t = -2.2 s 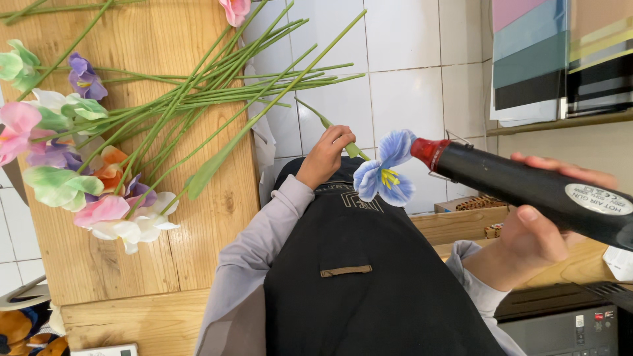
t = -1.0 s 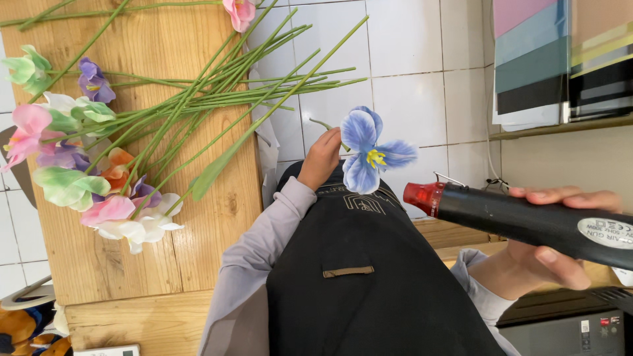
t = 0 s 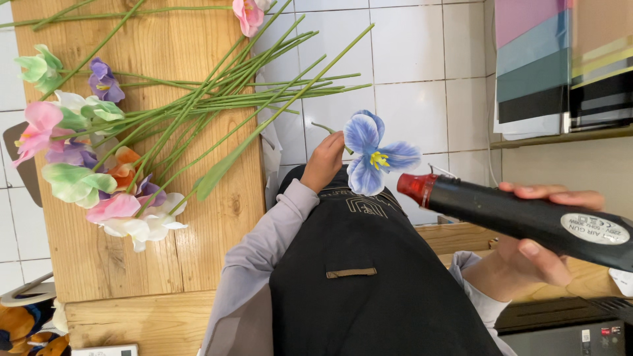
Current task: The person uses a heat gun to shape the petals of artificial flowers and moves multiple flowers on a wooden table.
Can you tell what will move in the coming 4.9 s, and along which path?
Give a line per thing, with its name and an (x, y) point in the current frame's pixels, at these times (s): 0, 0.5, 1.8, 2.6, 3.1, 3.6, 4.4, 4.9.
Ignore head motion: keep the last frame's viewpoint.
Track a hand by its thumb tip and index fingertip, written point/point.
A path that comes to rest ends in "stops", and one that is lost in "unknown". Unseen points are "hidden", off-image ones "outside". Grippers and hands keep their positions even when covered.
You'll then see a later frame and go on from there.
blue artificial flower with green stem: (371, 157) (371, 158) (375, 158) (378, 164) (382, 169) stops
black heat gun with red nozzle: (522, 218) (523, 222) (516, 218) (518, 198) (518, 190) (521, 188) (520, 184) (519, 169)
left hand: (345, 144)/(353, 136) (344, 144)/(352, 137) (345, 145)/(353, 140) (335, 153)/(356, 142) stops
right hand: (527, 243)/(561, 201) (530, 247)/(564, 205) (522, 243)/(559, 202) (524, 223)/(566, 187) (518, 211)/(559, 177) (519, 204)/(559, 175) (512, 197)/(552, 169) (509, 177)/(550, 152)

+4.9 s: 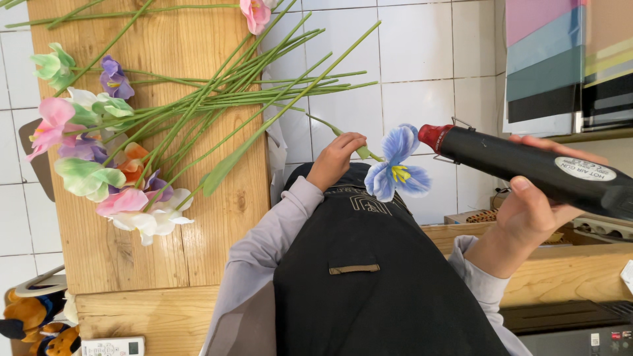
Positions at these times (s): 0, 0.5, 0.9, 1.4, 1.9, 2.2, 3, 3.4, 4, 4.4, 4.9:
blue artificial flower with green stem: (391, 166) (382, 155) (382, 154) (382, 153) (380, 151) (376, 151) (339, 105) (357, 116) (371, 124) stops
black heat gun with red nozzle: (529, 167) (528, 192) (535, 197) (535, 198) (547, 196) (544, 188) (530, 173) (514, 168) (520, 165) (515, 172) (517, 172)
left hand: (342, 153)/(364, 142) (340, 153)/(359, 138) (340, 149)/(359, 137) (342, 147)/(358, 137) (342, 146)/(359, 135) (346, 144)/(361, 134) (373, 140)/(378, 141) (384, 153)/(391, 153) (390, 156)/(399, 159) stops
right hand: (519, 175)/(562, 151) (527, 209)/(569, 177) (526, 213)/(573, 184) (524, 215)/(572, 185) (553, 218)/(588, 186) (555, 205)/(569, 174) (551, 200)/(588, 161) (515, 194)/(555, 157) (514, 192)/(557, 154) (513, 195)/(554, 158) (519, 195)/(557, 158)

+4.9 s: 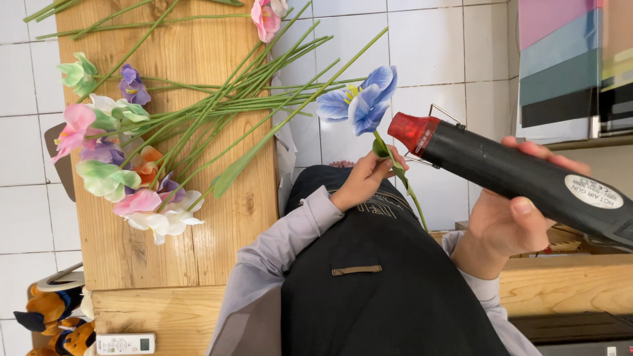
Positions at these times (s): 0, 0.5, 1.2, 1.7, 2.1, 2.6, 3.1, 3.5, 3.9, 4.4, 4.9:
blue artificial flower with green stem: (373, 129) (373, 129) (379, 133) (393, 156) (388, 157) (346, 130) (322, 122) (329, 123) (331, 126) (344, 131) (358, 136)
black heat gun with red nozzle: (517, 175) (519, 174) (529, 187) (541, 182) (528, 175) (542, 172) (487, 163) (480, 163) (477, 155) (465, 140) (485, 135)
left hand: (392, 158)/(400, 162) (392, 158)/(399, 162) (390, 159)/(401, 167) (379, 159)/(389, 165) (370, 159)/(378, 162) (362, 154)/(369, 158) (333, 135)/(353, 161) (340, 140)/(358, 169) (342, 143)/(361, 169) (355, 150)/(368, 167) (366, 158)/(376, 175)
right hand: (519, 198)/(558, 161) (521, 199)/(560, 162) (538, 212)/(575, 173) (558, 214)/(603, 179) (538, 198)/(575, 167) (563, 199)/(587, 166) (490, 186)/(524, 148) (481, 187)/(512, 150) (478, 173)/(503, 139) (474, 159)/(489, 126) (497, 156)/(515, 119)

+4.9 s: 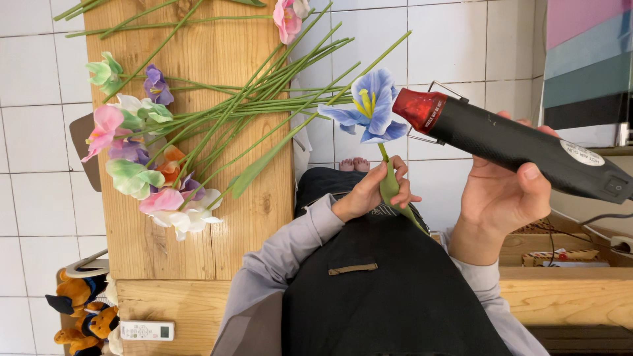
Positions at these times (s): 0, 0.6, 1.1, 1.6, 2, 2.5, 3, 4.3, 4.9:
blue artificial flower with green stem: (379, 139) (381, 141) (382, 141) (381, 143) (382, 142) (374, 134) (374, 135) (372, 124) (379, 132)
black heat gun with red nozzle: (514, 145) (509, 159) (524, 157) (514, 164) (531, 161) (503, 178) (503, 167) (496, 180) (491, 166)
left hand: (387, 163)/(396, 180) (387, 163)/(396, 180) (389, 163)/(396, 181) (389, 164)/(396, 181) (390, 165)/(397, 182) (383, 154)/(394, 171) (384, 155)/(392, 170) (389, 162)/(397, 156) (389, 159)/(399, 165)
right hand: (526, 169)/(548, 131) (518, 183)/(544, 141) (531, 180)/(561, 143) (522, 189)/(552, 147) (539, 185)/(580, 150) (501, 197)/(531, 163) (496, 189)/(532, 153) (489, 199)/(520, 165) (483, 180)/(518, 154)

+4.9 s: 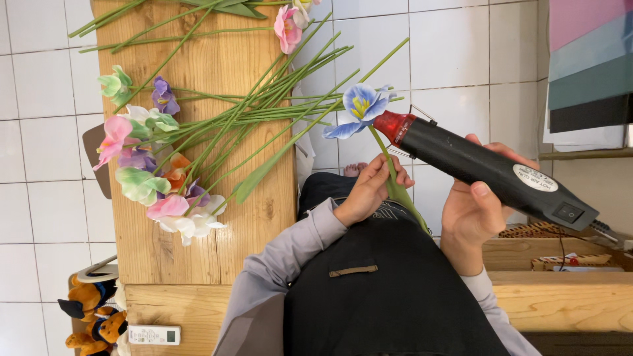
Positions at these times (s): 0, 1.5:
black heat gun with red nozzle: (485, 169) (504, 163)
right hand: (477, 184)/(512, 157) (497, 179)/(537, 152)

